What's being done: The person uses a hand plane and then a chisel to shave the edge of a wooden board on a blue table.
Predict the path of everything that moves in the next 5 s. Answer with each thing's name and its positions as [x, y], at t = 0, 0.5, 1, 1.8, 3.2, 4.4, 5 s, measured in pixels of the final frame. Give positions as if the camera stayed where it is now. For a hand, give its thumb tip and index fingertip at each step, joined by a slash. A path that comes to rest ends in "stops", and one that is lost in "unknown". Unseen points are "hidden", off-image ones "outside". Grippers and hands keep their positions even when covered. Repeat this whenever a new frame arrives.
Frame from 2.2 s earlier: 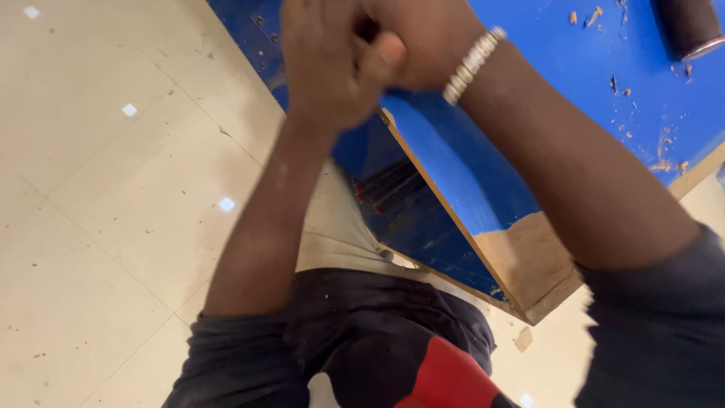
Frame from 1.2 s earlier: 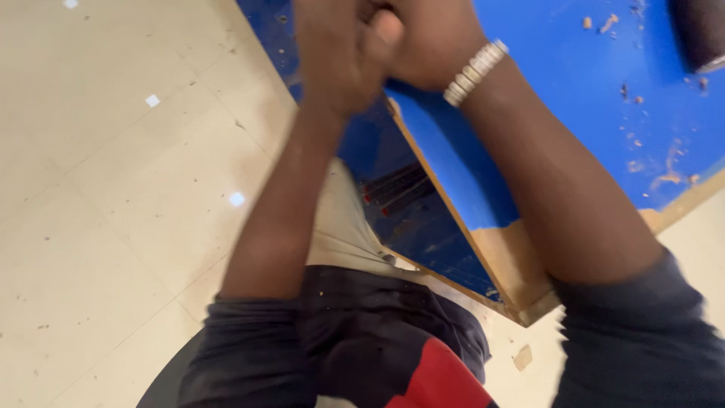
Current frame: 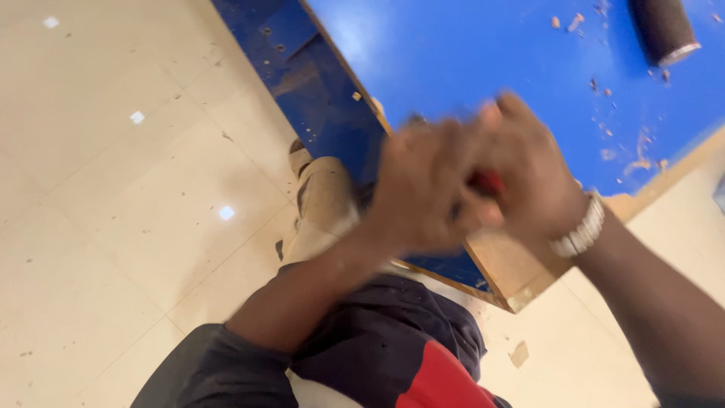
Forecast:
small black and red hand plane: [464, 164] [506, 205] [475, 159] [466, 120] hidden [668, 246] [656, 241]
left hand: [494, 209]/[476, 111] [542, 257]/[540, 155] [678, 236]/[678, 143] [614, 205]/[613, 140] [526, 38]/[515, 25] outside/[693, 190] [637, 214]/[654, 206]
right hand: [452, 186]/[461, 167] [487, 221]/[501, 209] [506, 218]/[504, 191] [479, 102]/[481, 68] [441, 81]/[441, 59] [633, 228]/[653, 230] [631, 254]/[653, 255]

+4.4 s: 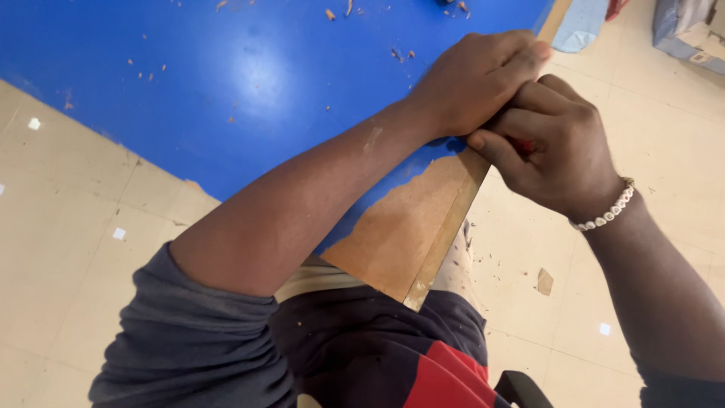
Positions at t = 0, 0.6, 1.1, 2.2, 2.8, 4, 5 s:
small black and red hand plane: [512, 138] [507, 137] [498, 102] [493, 118] [484, 111] [494, 72] [464, 44]
curled wood shaving: hidden [491, 80] [491, 80] [491, 80] [491, 80] [491, 80] [468, 38]
left hand: [548, 52]/[522, 75] [485, 120]/[492, 107] [487, 89]/[497, 83] [477, 109]/[485, 100] [472, 86]/[482, 86] [493, 53]/[494, 48] [461, 21]/[456, 14]
right hand: [470, 139]/[485, 133] [495, 159]/[511, 151] [485, 120]/[500, 109] [487, 144]/[497, 136] [477, 127]/[498, 129] [486, 91]/[506, 85] [456, 51]/[472, 43]

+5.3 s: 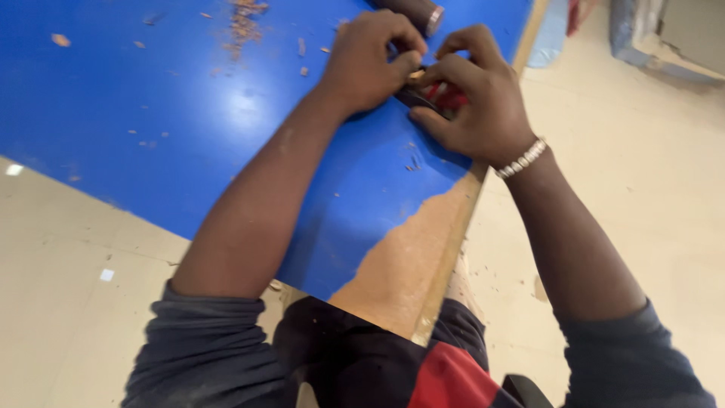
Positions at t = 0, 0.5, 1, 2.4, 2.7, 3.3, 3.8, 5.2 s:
curled wood shaving: [417, 76] [399, 51] [389, 12] [395, 18] [385, 16] [373, 60] [372, 62] hidden
left hand: [415, 59]/[415, 51] [412, 60]/[409, 52] [392, 15]/[385, 3] [399, 20]/[385, 28] [386, 11]/[378, 12] outside [368, 77]/[385, 42] [348, 30]/[348, 25]
right hand: [417, 117]/[429, 80] [408, 112]/[445, 37] [409, 110]/[433, 68] [410, 107]/[431, 75] stops

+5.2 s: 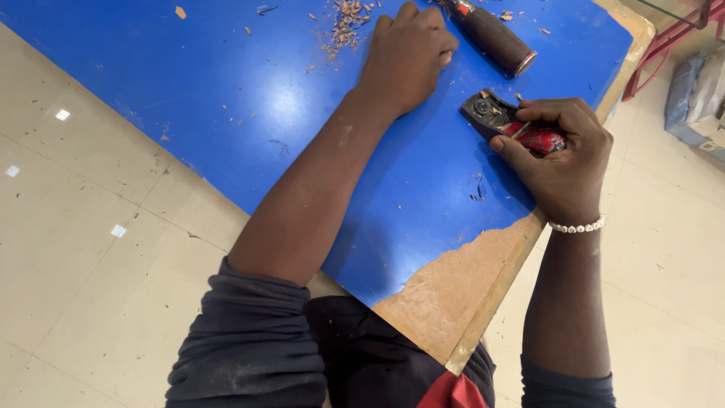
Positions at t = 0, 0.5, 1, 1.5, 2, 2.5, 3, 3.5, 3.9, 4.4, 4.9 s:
left hand: [447, 57]/[450, 52] [429, 19]/[426, 21] [428, 38]/[438, 19] [433, 50]/[426, 49] [425, 26]/[424, 17] [422, 8]/[429, 8] [432, 7]/[425, 18] [431, 26]/[430, 19] [429, 9]/[428, 18] outside/[415, 21] [423, 9]/[427, 14]

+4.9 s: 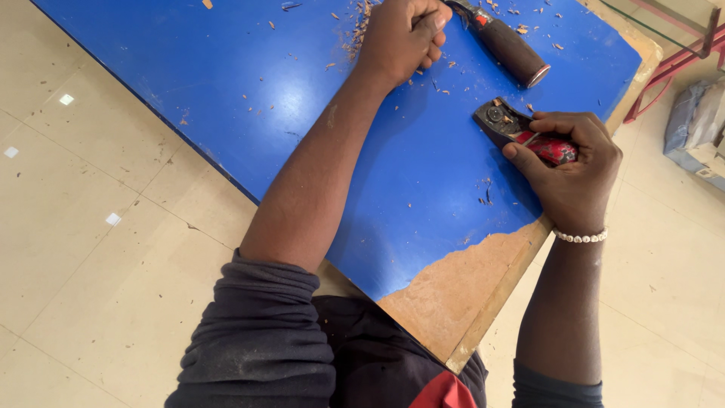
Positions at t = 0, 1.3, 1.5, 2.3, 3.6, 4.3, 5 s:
left hand: [444, 15]/[447, 20] [429, 2]/[436, 3] outside outside/[416, 1] [451, 6]/outside [461, 14]/[470, 7] [426, 31]/[441, 11]

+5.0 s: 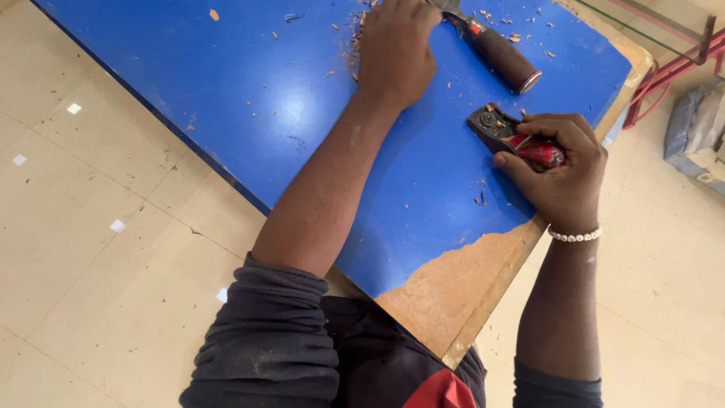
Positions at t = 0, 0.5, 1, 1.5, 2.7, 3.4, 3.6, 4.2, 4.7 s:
small black and red hand plane: [514, 137] [551, 143] [582, 140] [594, 168] [532, 230] [500, 147] [512, 167] [540, 210] [543, 208]
left hand: [419, 39]/[433, 20] [416, 39]/[419, 36] unknown
right hand: [496, 158]/[524, 133] [531, 154]/[558, 153] [583, 136]/[595, 142] [589, 164]/[605, 179] [513, 249]/[531, 245] [487, 173]/[508, 172] [500, 189]/[515, 184] [529, 226]/[543, 221] [529, 216]/[549, 216]

